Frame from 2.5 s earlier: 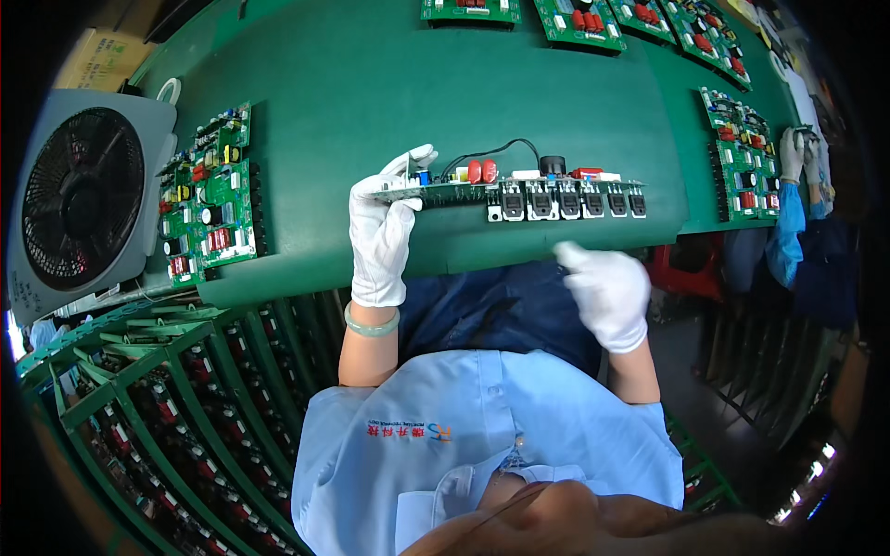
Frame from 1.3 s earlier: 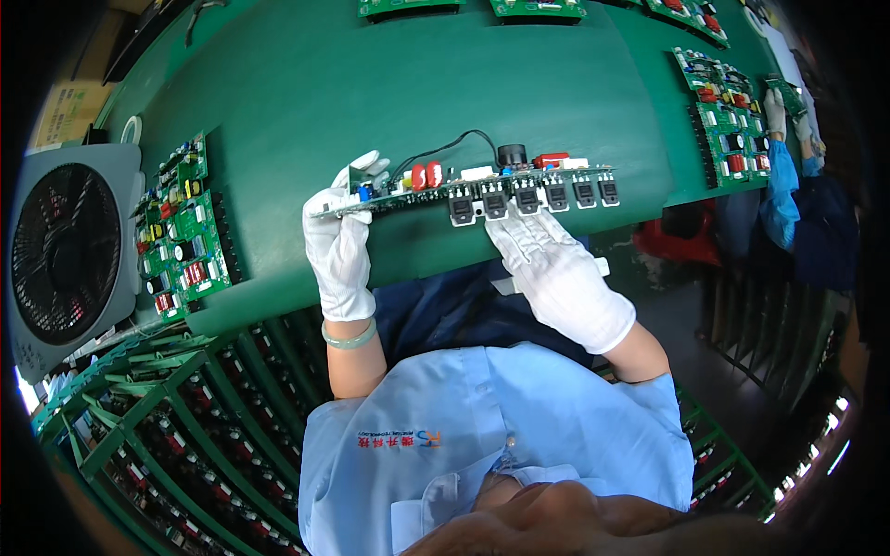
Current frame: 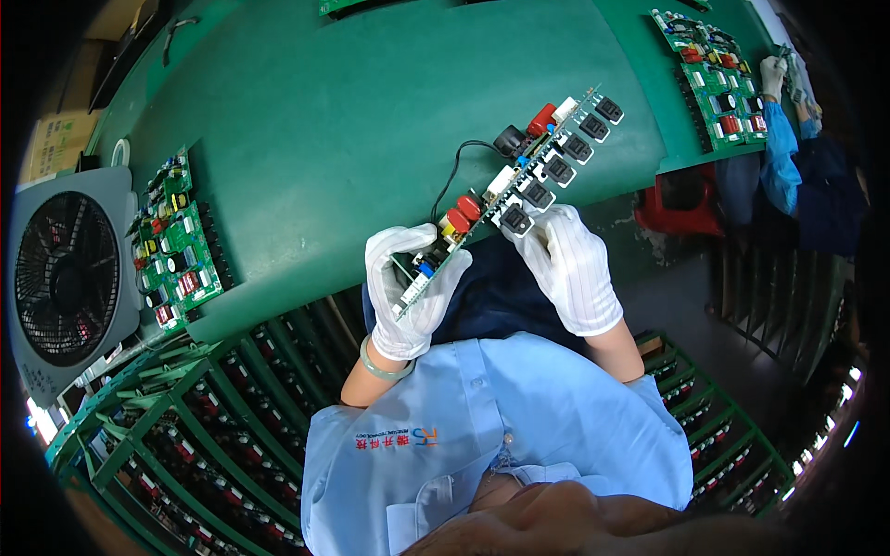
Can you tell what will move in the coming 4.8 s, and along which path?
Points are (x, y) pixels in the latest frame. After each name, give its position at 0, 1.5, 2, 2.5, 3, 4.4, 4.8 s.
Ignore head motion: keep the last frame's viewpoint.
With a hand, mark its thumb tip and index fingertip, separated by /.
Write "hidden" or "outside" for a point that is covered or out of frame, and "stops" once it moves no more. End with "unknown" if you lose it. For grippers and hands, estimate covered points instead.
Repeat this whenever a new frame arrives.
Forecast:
green circuit board: (498, 197) (495, 197) (493, 196) (434, 190) (443, 187) (438, 184) (381, 142)
flat blade wrapped in white tape: hidden hidden hidden hidden hidden (603, 151) (619, 128)
left hand: (462, 258)/(421, 237) (459, 254)/(417, 230) (458, 253)/(413, 227) (380, 237)/(337, 194) (387, 240)/(342, 195) (378, 237)/(336, 190) (308, 211)/(299, 189)
right hand: (527, 235)/(538, 219) (520, 241)/(530, 229) (520, 243)/(529, 225) (503, 256)/(493, 213) (563, 199)/(545, 169) (570, 153)/(574, 124) (612, 92)/(592, 70)

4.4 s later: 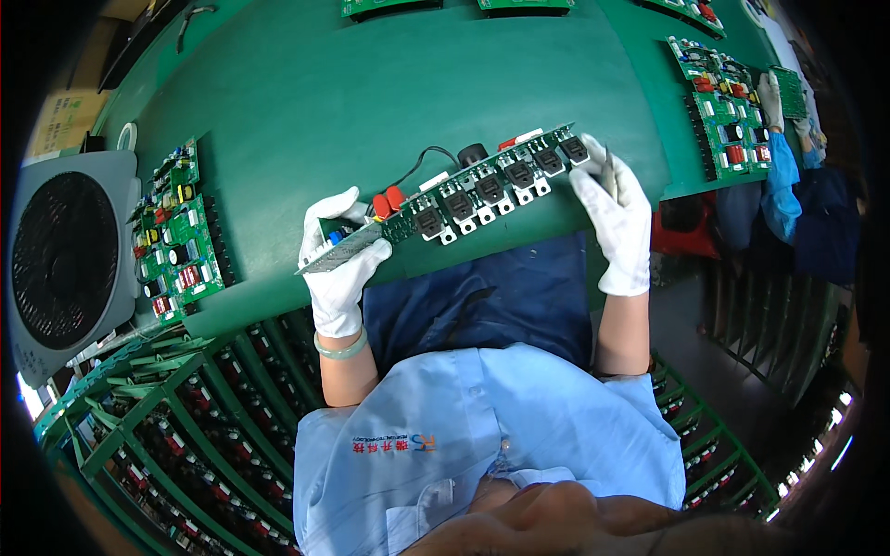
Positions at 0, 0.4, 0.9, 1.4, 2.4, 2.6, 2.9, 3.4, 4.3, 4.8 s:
green circuit board: (448, 197) (394, 151) (363, 137) (425, 179) (426, 188) (427, 186) (431, 190) stops
flat blade wrapped in white tape: (610, 175) (627, 154) (606, 152) (584, 150) (590, 165) (596, 166) (602, 167) (608, 159) (609, 157) (603, 153)
left hand: (385, 246)/(346, 196) (316, 215)/(309, 191) (313, 215)/(308, 187) (353, 190)/(351, 173) (288, 195)/(319, 172) (276, 193)/(323, 165) (279, 191)/(330, 164) (288, 213)/(323, 186) (283, 206)/(332, 184) (300, 211)/(334, 175)
right hand: (578, 175)/(584, 147) (624, 118)/(607, 94) (492, 309)/(460, 296) (551, 145)/(541, 131) (553, 162)/(537, 144) (558, 167)/(541, 146) (564, 163)/(550, 139) (569, 159)/(560, 136) stops

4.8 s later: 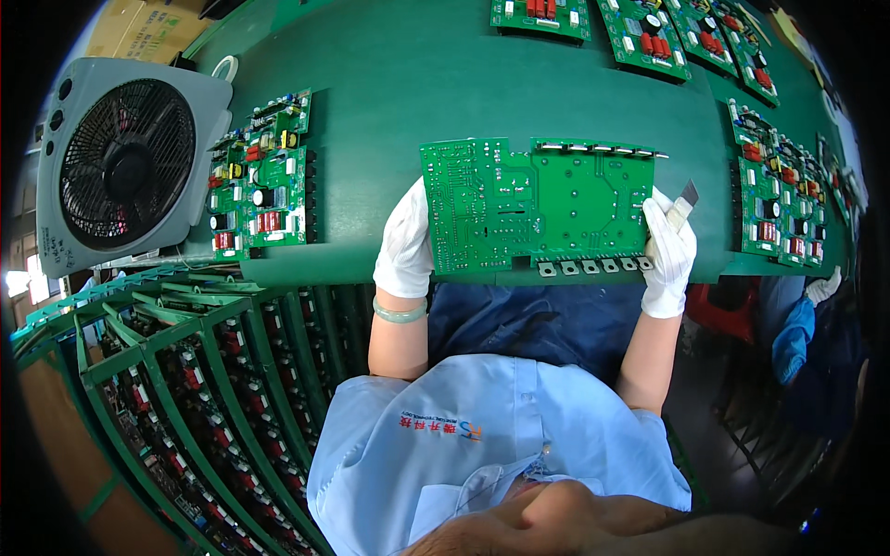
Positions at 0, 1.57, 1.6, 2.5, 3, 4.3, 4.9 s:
green circuit board: (540, 206) (544, 211) (544, 211) (550, 216) (553, 195) (352, 145) (342, 159)
flat blade wrapped in white tape: (676, 214) (678, 217) (678, 217) (681, 218) (685, 246) hidden (609, 194)
left hand: (420, 191)/(448, 169) (430, 196)/(463, 160) (431, 196)/(463, 161) (438, 225)/(474, 157) (442, 191)/(456, 170) (406, 207)/(363, 160) (502, 224)/(498, 192)
right hand: (650, 211)/(648, 190) (659, 209)/(650, 190) (660, 209)/(651, 190) (660, 211)/(653, 187) (651, 222)/(649, 228) (618, 207)/(609, 184) (608, 197)/(604, 179)

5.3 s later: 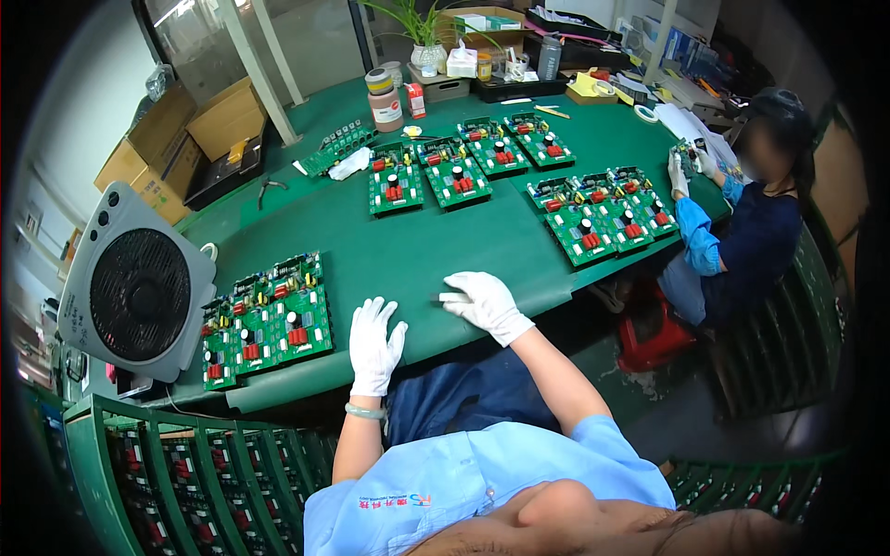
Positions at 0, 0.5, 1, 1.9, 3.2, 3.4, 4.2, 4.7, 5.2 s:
green circuit board: (298, 309) (298, 309) (298, 309) (321, 284) hidden (88, 495) (97, 500) hidden hidden
green circuit board: (253, 324) (253, 324) (257, 328) (296, 330) hidden hidden hidden hidden hidden
green circuit board: (572, 222) (572, 222) (572, 222) hidden (61, 415) (62, 428) (91, 491) hidden hidden
left hand: (401, 326)/(393, 305) (410, 329)/(400, 307) (274, 309)/(243, 317) (321, 303)/(319, 311) unknown
right hand: (449, 306)/(450, 280) (606, 199)/(636, 178) (593, 206)/(604, 195) (565, 175)/(571, 183) (42, 388)/(44, 388) unknown

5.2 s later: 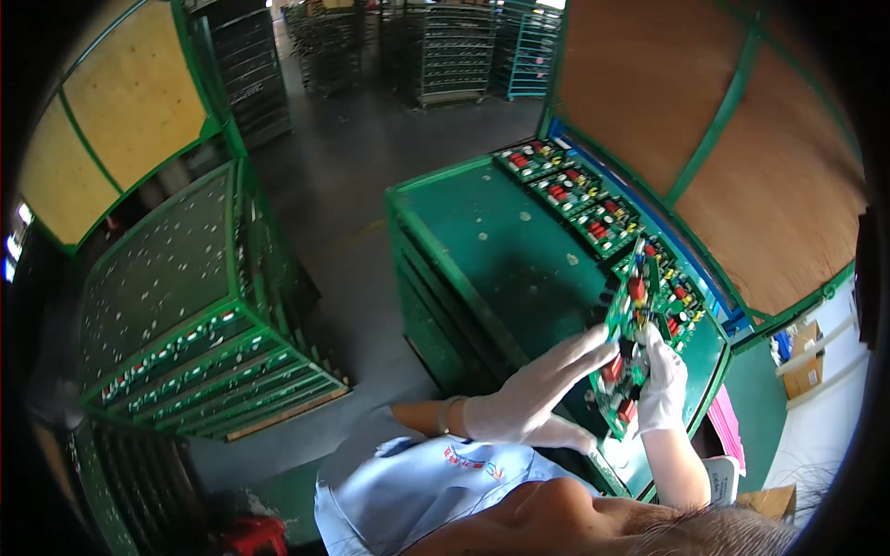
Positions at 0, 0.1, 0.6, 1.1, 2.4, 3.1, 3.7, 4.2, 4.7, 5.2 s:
green circuit board: (626, 341) (615, 334) (499, 229) (447, 196) (464, 184) stops
green circuit board: (644, 341) (637, 337) (531, 284) (524, 255) (505, 245) (499, 227) (495, 229) (492, 221) stops
left hand: (590, 450)/(611, 345) (611, 428)/(618, 327) (485, 233)/(477, 220) (409, 177)/(403, 171) (462, 182)/(456, 179) (492, 272)/(487, 231) (490, 269)/(483, 231) (488, 270)/(484, 228) (561, 387)/(584, 371) outside
right hand: (658, 335)/(643, 331) (655, 324)/(637, 315) (541, 216)/(528, 221) (533, 208)/(535, 198) (513, 205)/(514, 192) (499, 192)/(497, 187) (495, 194)/(493, 188) (530, 311)/(527, 288) (552, 531)/(575, 521) outside

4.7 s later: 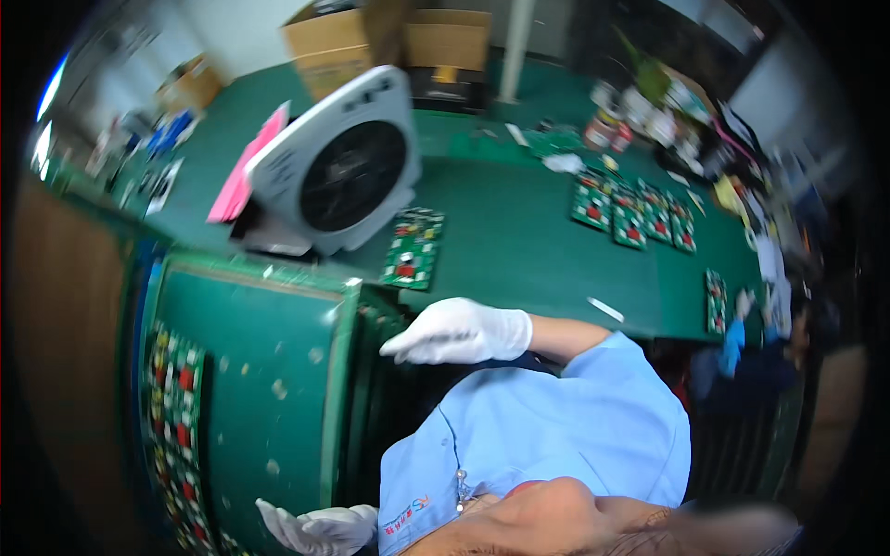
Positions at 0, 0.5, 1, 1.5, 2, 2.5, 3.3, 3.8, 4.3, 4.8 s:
green circuit board: (413, 247) (413, 247) (413, 247) (414, 230) (460, 255) (262, 499) (263, 535) (263, 541) (257, 547) (256, 547)
green circuit board: (715, 302) (715, 302) (715, 302) (688, 293) (618, 272) (366, 216) (192, 275) (195, 283) (183, 298) (184, 299)
left hand: (300, 526)/(271, 511) (463, 213)/(460, 208) (411, 305)/(390, 306) (402, 245)/(393, 248) (450, 253)/(449, 257) (276, 506)/(280, 502) (267, 532)/(265, 532) (265, 541)/(262, 541) (317, 521)/(267, 538) (303, 524)/(269, 538)
right hand: (424, 360)/(393, 351) (692, 297)/(689, 294) (713, 307)/(711, 307) (702, 274)/(703, 274) (644, 168)/(639, 155) (376, 176)/(341, 156) (167, 266)/(179, 263) (175, 279)/(180, 279) (218, 314)/(179, 297) (226, 306)/(197, 298)

